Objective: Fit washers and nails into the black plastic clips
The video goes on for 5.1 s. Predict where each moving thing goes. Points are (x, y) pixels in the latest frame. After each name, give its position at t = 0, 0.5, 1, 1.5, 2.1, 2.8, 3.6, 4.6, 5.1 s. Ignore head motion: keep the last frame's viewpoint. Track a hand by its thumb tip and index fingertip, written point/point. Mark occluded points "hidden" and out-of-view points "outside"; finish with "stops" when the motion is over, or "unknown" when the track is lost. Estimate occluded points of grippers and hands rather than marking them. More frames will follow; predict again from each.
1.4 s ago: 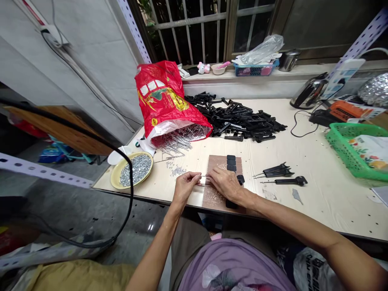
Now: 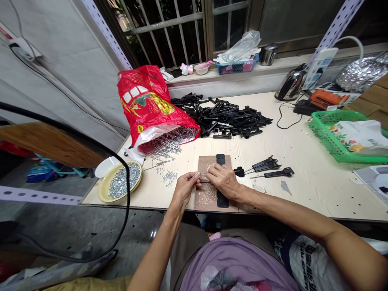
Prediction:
black plastic clip with nail: (239, 171) (241, 174) (239, 174) (238, 179) (240, 178) (240, 176) (240, 178) (256, 157) (255, 161)
left hand: (202, 175)/(201, 175) (204, 173)/(202, 175) (200, 170)/(198, 171) (200, 172)/(198, 170) (202, 171)/(200, 169) (202, 167)/(202, 166) (202, 168)/(202, 166) (207, 167)/(201, 160) unknown
right hand: (208, 176)/(209, 179) (210, 174)/(211, 177) (206, 174)/(205, 173) (206, 174)/(205, 175) (208, 172)/(207, 172) (208, 170)/(208, 171) (210, 169)/(209, 171) (230, 169)/(230, 172) unknown

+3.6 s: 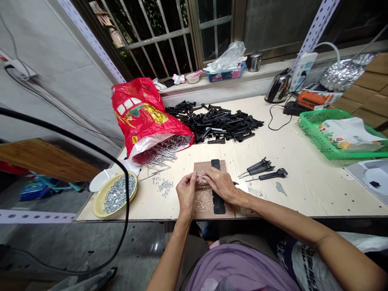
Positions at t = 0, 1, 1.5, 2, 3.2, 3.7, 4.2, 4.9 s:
black plastic clip with nail: (235, 184) (249, 161) (249, 165) (248, 169) hidden hidden hidden hidden
black plastic clip with nail: hidden hidden hidden hidden hidden (220, 168) (221, 172) (230, 172)
right hand: (204, 176)/(204, 177) (224, 174)/(225, 178) unknown

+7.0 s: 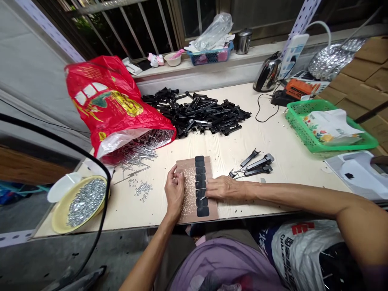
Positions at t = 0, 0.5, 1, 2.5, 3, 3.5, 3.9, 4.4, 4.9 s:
black plastic clip with nail: (232, 175) (257, 146) hidden hidden hidden hidden hidden hidden hidden
bunch of black plastic clips: hidden hidden hidden (171, 146) (174, 146) (174, 142) (174, 139) (164, 149) (141, 184)
left hand: (184, 173)/(178, 165) (183, 173)/(177, 165) (183, 174)/(176, 166) (179, 140)/(182, 145) (185, 142)/(183, 142) (185, 138)/(183, 139) (185, 141)/(185, 141) (173, 149)/(175, 147) (154, 187)/(154, 183)
right hand: (210, 193)/(211, 196) (230, 157)/(231, 158) (232, 131)/(231, 132) (193, 134)/(197, 134) (201, 130)/(199, 132) (200, 133)/(199, 134) (195, 122)/(195, 125) (182, 149)/(181, 146) (152, 164)/(156, 165)

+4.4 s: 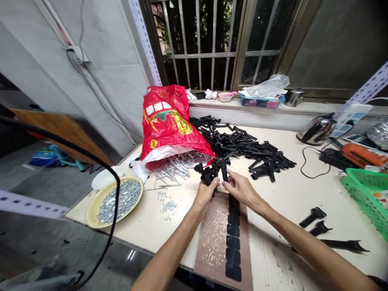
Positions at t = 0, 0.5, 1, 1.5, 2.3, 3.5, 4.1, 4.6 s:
bunch of black plastic clips: (207, 174) (180, 205) (164, 222) (151, 211) (153, 205) (158, 202) (158, 205) (147, 208)
left hand: (218, 178)/(217, 175) (193, 214)/(192, 209) (177, 223)/(173, 210) (164, 216)/(165, 210) (166, 210)/(162, 202) (166, 207)/(162, 200) (165, 210)/(162, 199) (158, 210)/(153, 203)
right hand: (226, 181)/(223, 176) (202, 190)/(201, 190) (148, 214)/(143, 210) (178, 174)/(179, 175) (175, 188)/(175, 189) (173, 175)/(170, 176) (158, 190)/(158, 191) (175, 179)/(179, 181)

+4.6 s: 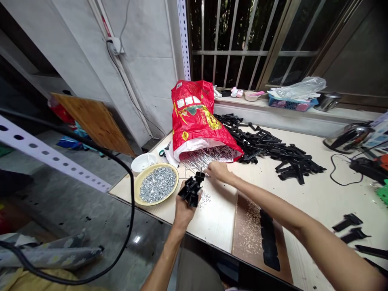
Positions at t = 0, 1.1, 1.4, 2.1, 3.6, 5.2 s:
bunch of black plastic clips: (192, 189) (185, 183) (186, 183) (197, 181) (207, 171) (247, 162)
left hand: (202, 192)/(195, 185) (199, 188)/(194, 182) (198, 188)/(192, 182) (204, 191)/(203, 184) (226, 182)/(222, 175) (252, 171)/(250, 157)

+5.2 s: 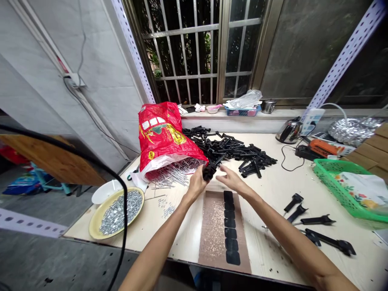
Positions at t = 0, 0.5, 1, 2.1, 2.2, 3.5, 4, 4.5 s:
bunch of black plastic clips: (210, 171) (223, 176) (218, 175) stops
black plastic clip with nail: hidden hidden hidden (232, 203) (234, 202) (250, 209) (252, 212) (254, 213)
left hand: (211, 178)/(208, 166) (222, 179)/(227, 166) (207, 215)/(213, 202) (190, 196)/(193, 194) (193, 196)/(195, 194) (206, 197)/(207, 196) (208, 201)/(211, 200) (210, 202)/(211, 205)
right hand: (216, 178)/(215, 165) (237, 170)/(234, 172) unknown

